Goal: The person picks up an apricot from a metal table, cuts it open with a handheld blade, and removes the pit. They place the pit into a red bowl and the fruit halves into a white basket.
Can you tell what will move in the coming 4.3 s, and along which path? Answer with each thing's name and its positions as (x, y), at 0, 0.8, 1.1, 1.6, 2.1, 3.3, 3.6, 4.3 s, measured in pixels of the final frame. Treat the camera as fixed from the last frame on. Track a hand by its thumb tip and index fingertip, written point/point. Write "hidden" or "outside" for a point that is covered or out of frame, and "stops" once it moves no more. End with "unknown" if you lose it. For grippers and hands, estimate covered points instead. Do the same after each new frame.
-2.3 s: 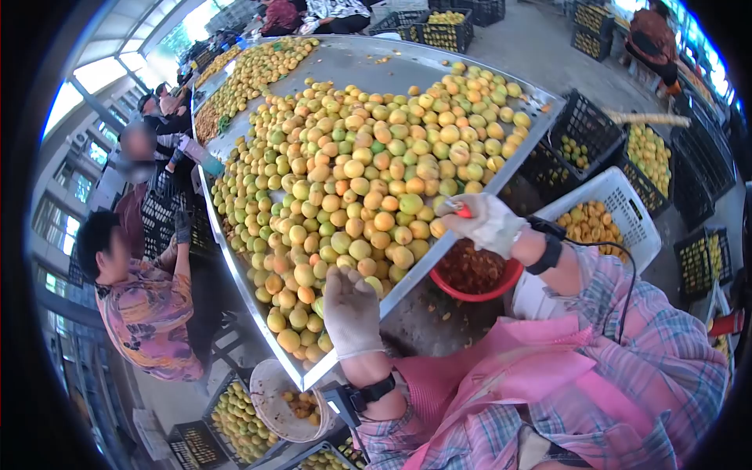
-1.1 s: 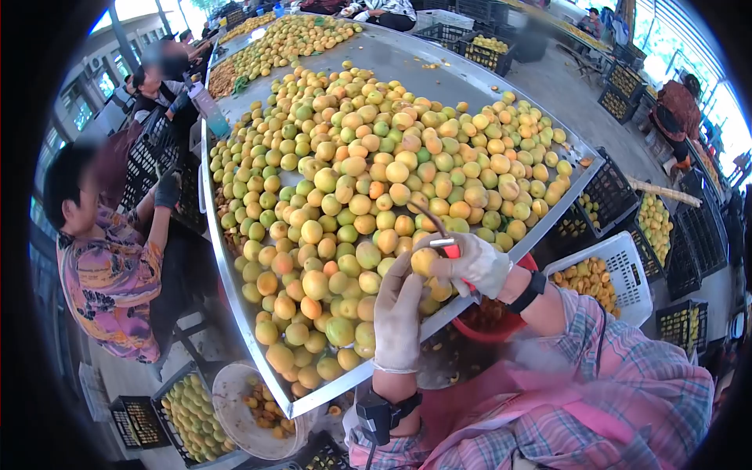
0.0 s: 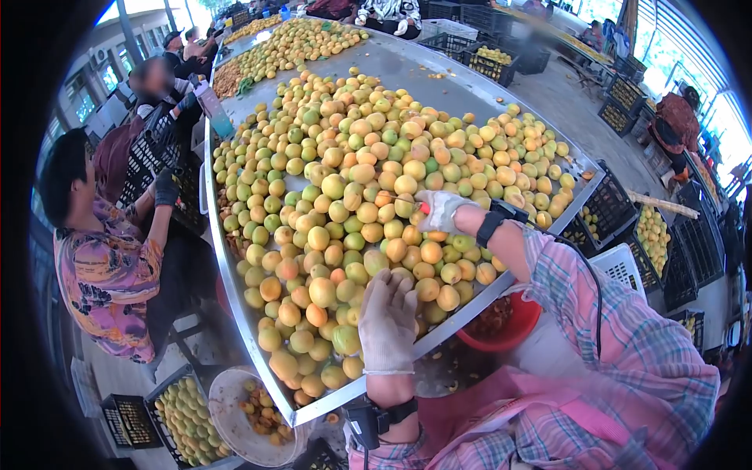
red-handled curved knife: (421, 207) (459, 261) (463, 266) (475, 284) (474, 296) (466, 309) stops
yellow-orange apricot: hidden (431, 280) (430, 286) (456, 299) (456, 309) (430, 302) (431, 303) (448, 306)
left hand: (383, 284)/(388, 271) (430, 285)/(431, 264) (432, 288)/(431, 274) (456, 302)/(446, 286) (458, 316)/(443, 296) (439, 311)/(427, 289) (434, 308)/(414, 282) (465, 314)/(421, 283)
right hand: (420, 226)/(420, 208) (446, 290)/(433, 266) (464, 278)/(450, 265) (474, 294)/(463, 271) (470, 307)/(460, 277) (468, 330)/(468, 315) (464, 332)/(465, 313) (466, 327)/(468, 307)

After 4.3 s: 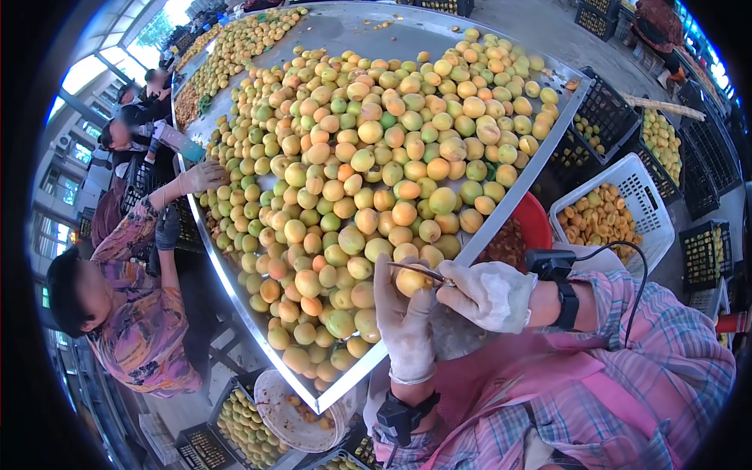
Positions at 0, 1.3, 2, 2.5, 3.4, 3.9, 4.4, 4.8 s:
red-handled curved knife: (439, 278) (437, 293) (437, 297) (442, 296) (439, 298) (430, 297) (439, 303) (436, 300)
yellow-orange apricot: (414, 280) (413, 295) (413, 298) (414, 299) (410, 302) (406, 298) (410, 303) (415, 303)
left hand: (427, 288)/(385, 257) (425, 302)/(403, 267) (433, 310)/(406, 273) (429, 311)/(400, 272) (437, 307)/(402, 273) (434, 304)/(392, 274) (431, 302)/(409, 289) (445, 304)/(417, 290)
right hand: (442, 296)/(443, 272) (436, 311)/(443, 288) (438, 320)/(436, 289) (439, 314)/(434, 283) (436, 316)/(428, 291) (430, 315)/(428, 295) (435, 316)/(431, 300) (436, 317)/(410, 277)

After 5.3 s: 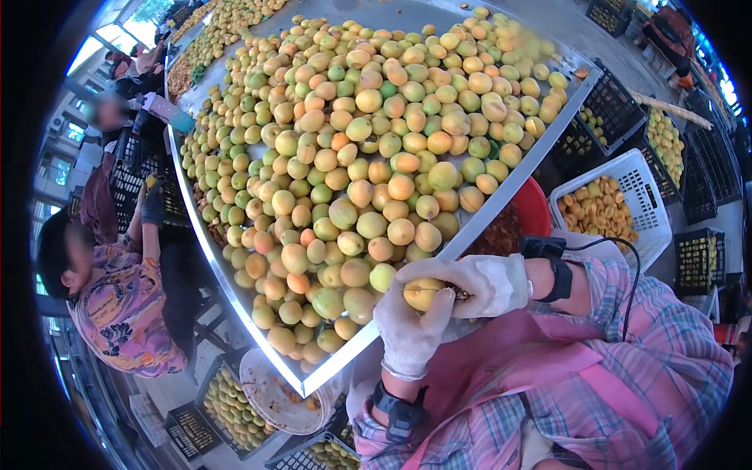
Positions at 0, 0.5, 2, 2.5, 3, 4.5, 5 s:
red-handled curved knife: (452, 290) (474, 291) (527, 202) (635, 198) (491, 167) (485, 191) (502, 220)
yellow-orange apricot: (424, 294) (445, 306) (432, 283) (444, 284) (431, 274) (428, 270) (426, 266)
cut apricot half: hidden hidden (504, 188) (622, 196) hidden hidden hidden
left hand: (446, 289)/(425, 272) (466, 305)/(448, 284) (444, 288)/(433, 262) (453, 290)/(446, 265) (438, 276)/(432, 254) (459, 267)/(443, 249) (454, 262)/(437, 249)
right hand: (443, 305)/(408, 276) (457, 295)/(425, 294) (512, 211)/(489, 176) (630, 204)/(625, 170) (470, 159)/(461, 115) (435, 225)/(425, 237) (439, 240)/(433, 236)

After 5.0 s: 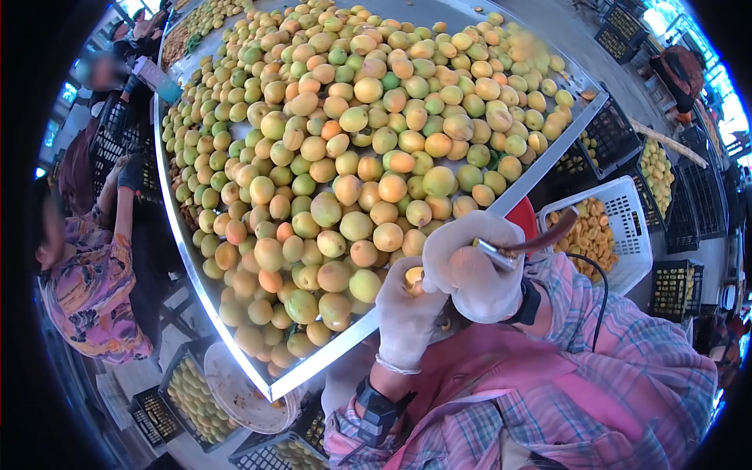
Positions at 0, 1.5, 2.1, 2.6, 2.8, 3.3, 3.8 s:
red-handled curved knife: (517, 247) (418, 271) (433, 214) (457, 203) (446, 227) (502, 149) (434, 243)
yellow-orange apricot: (415, 280) hidden hidden (426, 295) (432, 293) (447, 288) (415, 268)
left hand: (447, 278)/(429, 262) (443, 280)/(431, 264) (447, 301)/(448, 291) (459, 314)/(453, 279) (465, 315)/(469, 284) (470, 317)/(463, 281) (460, 290)/(418, 237)
right hand: (444, 262)/(437, 255) (397, 303)/(389, 266) (432, 248)/(439, 281) (450, 217)/(458, 270) (453, 229)/(460, 276) (506, 139)/(483, 211) (418, 263)/(413, 252)

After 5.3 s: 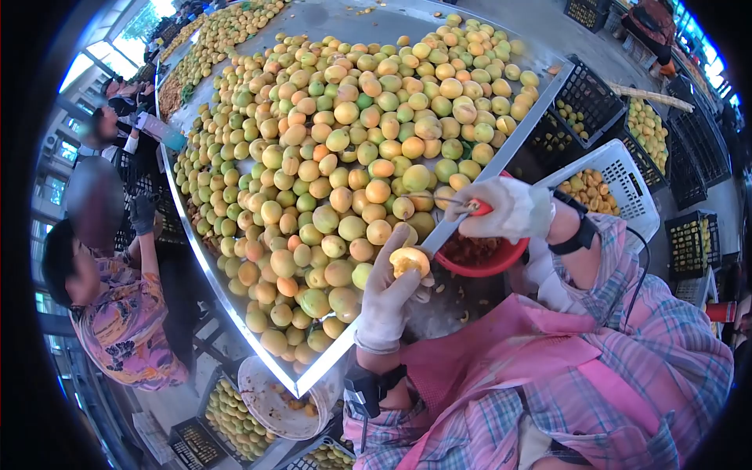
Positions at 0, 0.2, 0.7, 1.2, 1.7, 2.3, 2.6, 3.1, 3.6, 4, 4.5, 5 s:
red-handled curved knife: (470, 206) (444, 241) (435, 229) (580, 158) (490, 156) (345, 156) (323, 131) (335, 125) (305, 129) (297, 127) (314, 134) (370, 210)
yellow-orange apricot: (409, 263) (417, 266) (419, 255) (574, 182) hidden hidden hidden hidden hidden hidden hidden hidden
blemished orange apricot: hidden hidden hidden hidden hidden hidden hidden hidden hidden hidden (313, 154) (362, 232)
left hand: (414, 270)/(400, 232) (425, 277)/(405, 237) (424, 278)/(405, 234) (426, 287)/(415, 246) (419, 271)/(411, 241) (416, 267)/(405, 237) (416, 263)/(407, 235) (416, 266)/(406, 239) (418, 261)/(408, 236) (415, 264)/(407, 237) (417, 268)/(408, 238) (355, 247)/(365, 222)
right hand: (471, 233)/(458, 220) (450, 264)/(427, 255) (429, 254)/(419, 243) (580, 178)/(572, 169) (480, 171)/(473, 171) (353, 165)/(360, 165) (322, 135)/(325, 132) (334, 136)/(341, 133) (307, 133)/(311, 131) (306, 133)/(311, 131) (316, 154)/(314, 148) (362, 237)/(342, 213)

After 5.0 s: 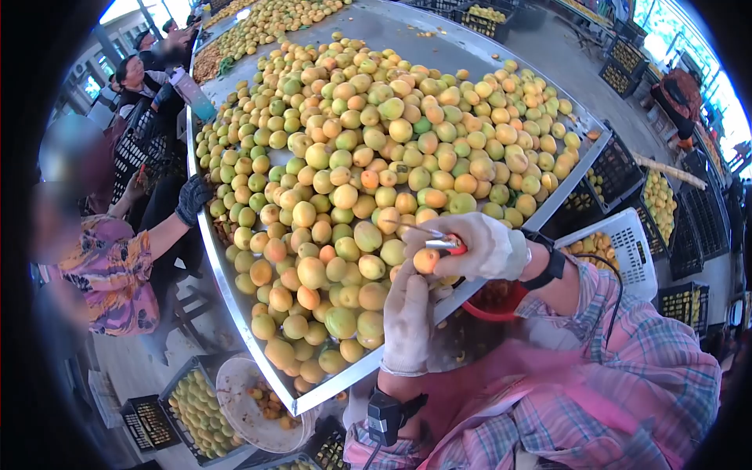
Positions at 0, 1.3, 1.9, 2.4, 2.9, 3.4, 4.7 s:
red-handled curved knife: (444, 241) (460, 268) (457, 273) (462, 281) (456, 291) (452, 299) (449, 296)
blemished orange apricot: (427, 261) (442, 282) (437, 285) (426, 285) (418, 284) (415, 290) (422, 291)
left hand: (417, 275)/(422, 250) (440, 287)/(441, 264) (447, 292)/(424, 264) (431, 294)/(418, 269) (418, 291)/(410, 265) (412, 296)/(411, 272) (419, 294)/(425, 282)
right hand: (432, 267)/(410, 237) (455, 283)/(442, 251) (467, 257)/(460, 302) (468, 291)/(444, 257) (457, 311)/(447, 259) (454, 319)/(442, 267) (449, 316)/(443, 270)

